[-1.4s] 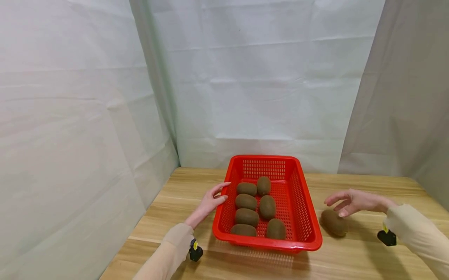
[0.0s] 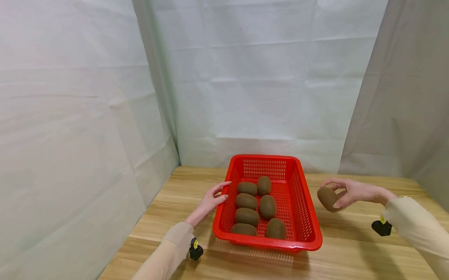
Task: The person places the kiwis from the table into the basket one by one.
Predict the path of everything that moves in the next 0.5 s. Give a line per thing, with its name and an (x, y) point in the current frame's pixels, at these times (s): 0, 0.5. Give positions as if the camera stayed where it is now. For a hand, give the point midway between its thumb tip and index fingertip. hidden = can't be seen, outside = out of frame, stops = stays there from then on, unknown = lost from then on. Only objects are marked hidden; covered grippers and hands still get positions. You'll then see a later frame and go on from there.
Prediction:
brown kiwi: (328, 199) (311, 169)
right hand: (321, 197) (305, 166)

